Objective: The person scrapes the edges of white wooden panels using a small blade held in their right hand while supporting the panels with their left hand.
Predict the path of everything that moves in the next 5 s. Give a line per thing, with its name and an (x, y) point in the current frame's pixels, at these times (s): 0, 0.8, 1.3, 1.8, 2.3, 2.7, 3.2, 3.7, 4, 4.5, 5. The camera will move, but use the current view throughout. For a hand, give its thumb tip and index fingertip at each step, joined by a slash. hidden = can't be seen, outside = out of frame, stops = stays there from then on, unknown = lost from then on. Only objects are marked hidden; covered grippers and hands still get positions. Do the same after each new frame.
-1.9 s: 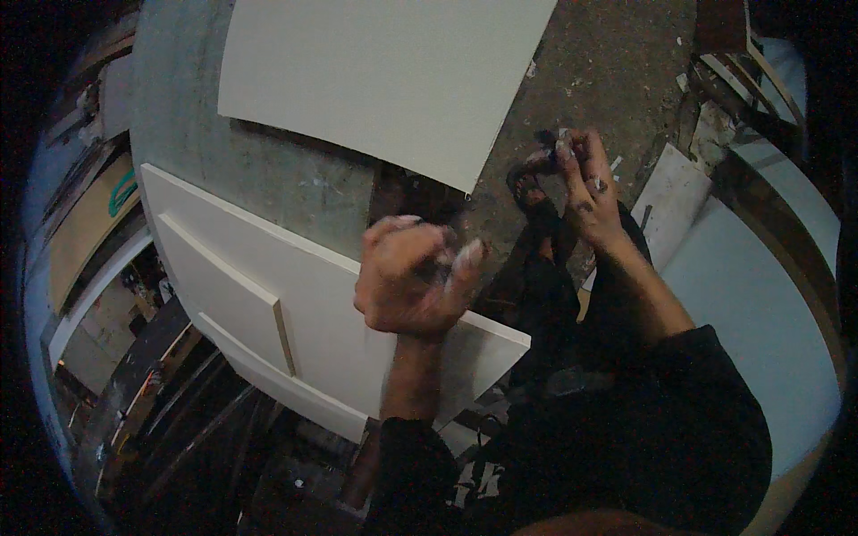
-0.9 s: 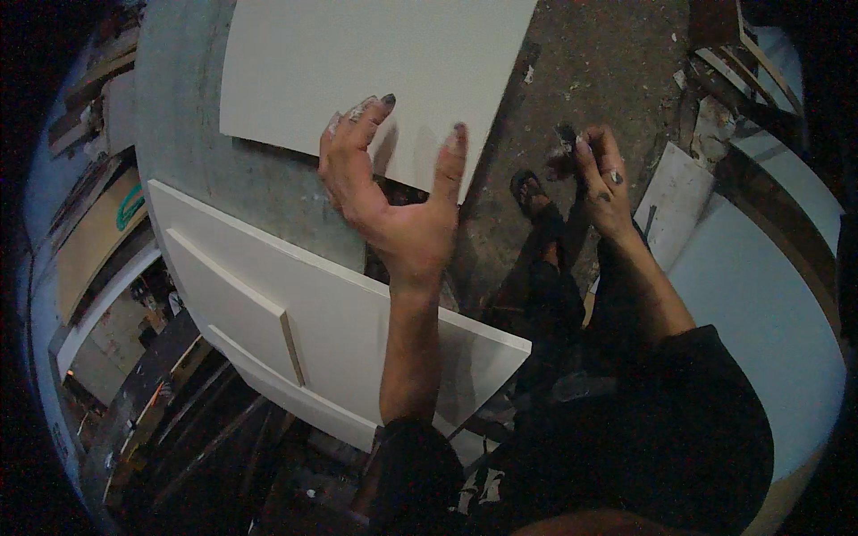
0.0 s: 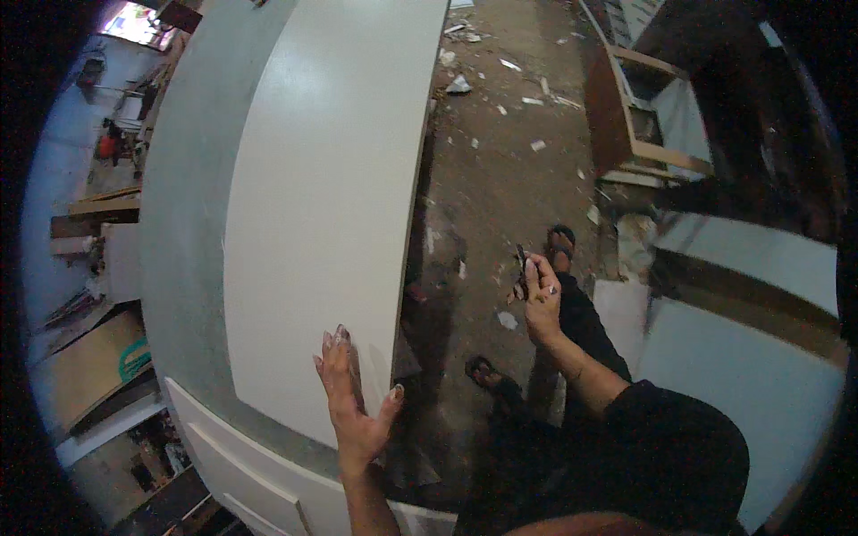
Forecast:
large white wooden panel: (328, 201) (378, 20) outside outside outside outside outside outside outside outside outside
small dark scraper blade: (520, 259) outside outside outside outside outside outside outside outside outside outside
left hand: (405, 387)/(348, 337) outside outside outside outside outside outside outside outside outside outside
right hand: (528, 261)/(519, 258) outside outside outside outside outside outside outside outside outside outside

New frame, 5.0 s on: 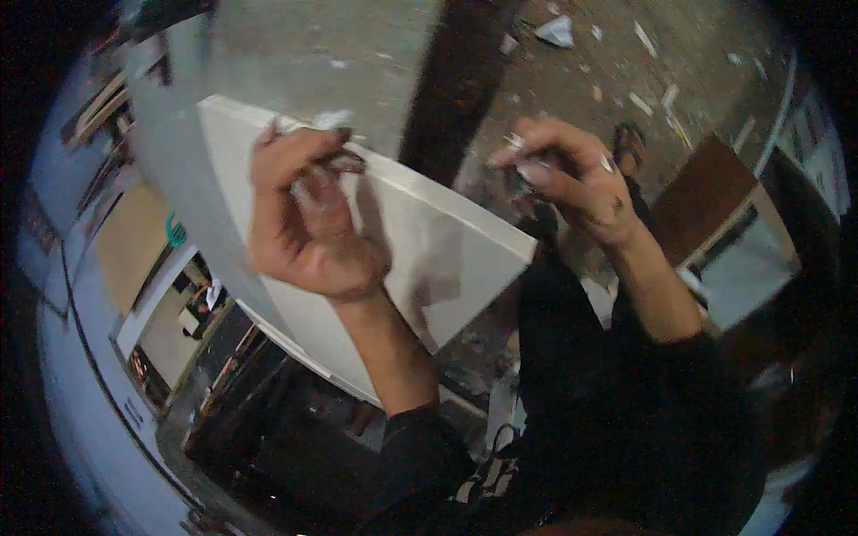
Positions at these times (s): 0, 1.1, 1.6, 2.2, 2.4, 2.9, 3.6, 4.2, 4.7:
large white wooden panel: (375, 275) (448, 354) (455, 357) (444, 357) (449, 350) (439, 346) (442, 339) stops
small dark scraper blade: (517, 185) (645, 317) (644, 315) (588, 276) (580, 248) (483, 150) (430, 145) stops
left hand: (318, 168)/(324, 132) (363, 204)/(306, 177) (407, 220)/(383, 197) (415, 215)/(388, 191) (419, 214)/(385, 185) (422, 229)/(385, 195) stops
right hand: (520, 177)/(495, 155) (654, 312)/(640, 313) (651, 309)/(640, 314) (600, 279)/(598, 287) (589, 259)/(585, 262) (505, 159)/(492, 156) (451, 141)/(445, 119) (441, 143)/(445, 131) (443, 140)/(445, 132)

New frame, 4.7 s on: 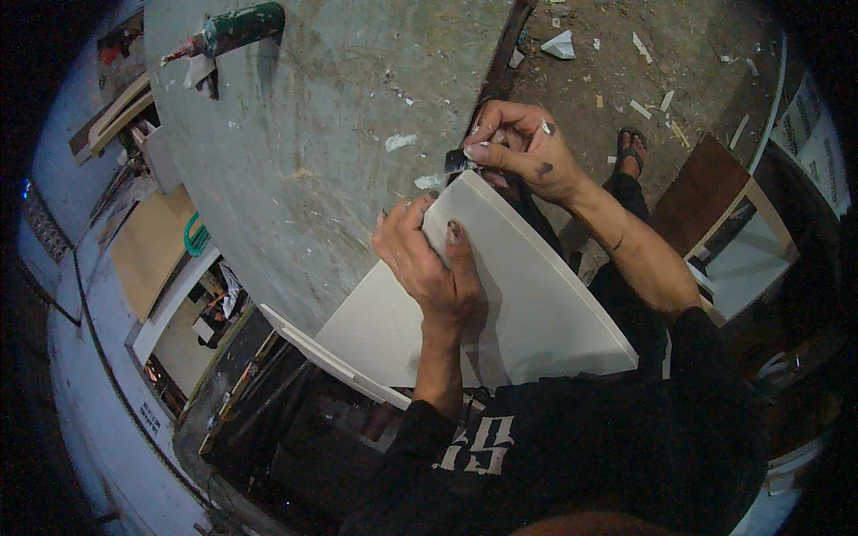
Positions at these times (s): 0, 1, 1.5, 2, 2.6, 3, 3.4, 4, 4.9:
small dark scraper blade: (457, 161) (456, 165) (456, 166) (458, 169) (466, 178) (464, 164) (459, 165) (458, 169) (458, 175)
right hand: (470, 154)/(471, 148) (469, 158)/(469, 142) (465, 158)/(470, 143) (464, 161)/(472, 145) (472, 171)/(484, 152) (477, 159)/(478, 145) (471, 158)/(471, 145) (472, 163)/(472, 151) (472, 171)/(477, 158)

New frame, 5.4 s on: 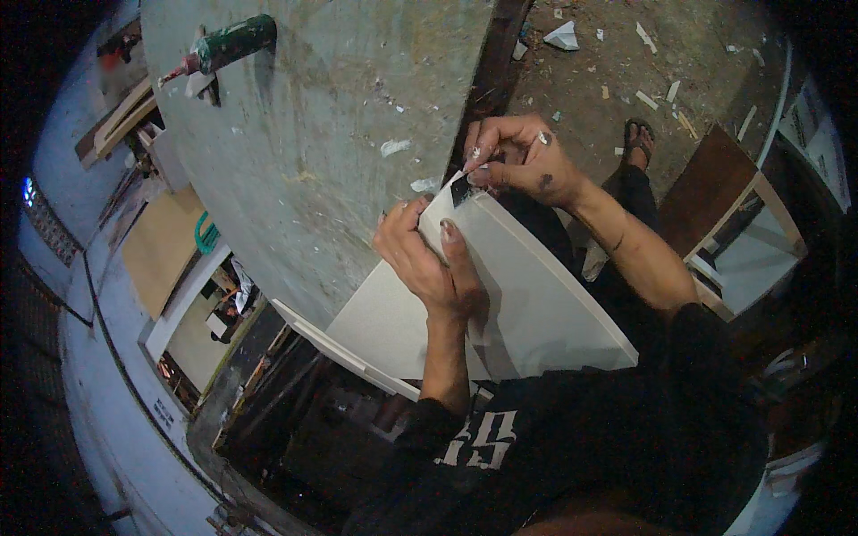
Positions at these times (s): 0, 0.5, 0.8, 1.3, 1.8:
small dark scraper blade: (463, 190) (473, 207) (490, 225) (526, 260) (557, 286)
left hand: (447, 223)/(421, 201) (445, 222)/(419, 201) (442, 222)/(416, 203) (437, 217)/(413, 198) (428, 214)/(405, 194)
right hand: (472, 182)/(480, 169) (484, 200)/(492, 184) (499, 220)/(506, 202) (536, 252)/(545, 237) (563, 285)/(576, 269)

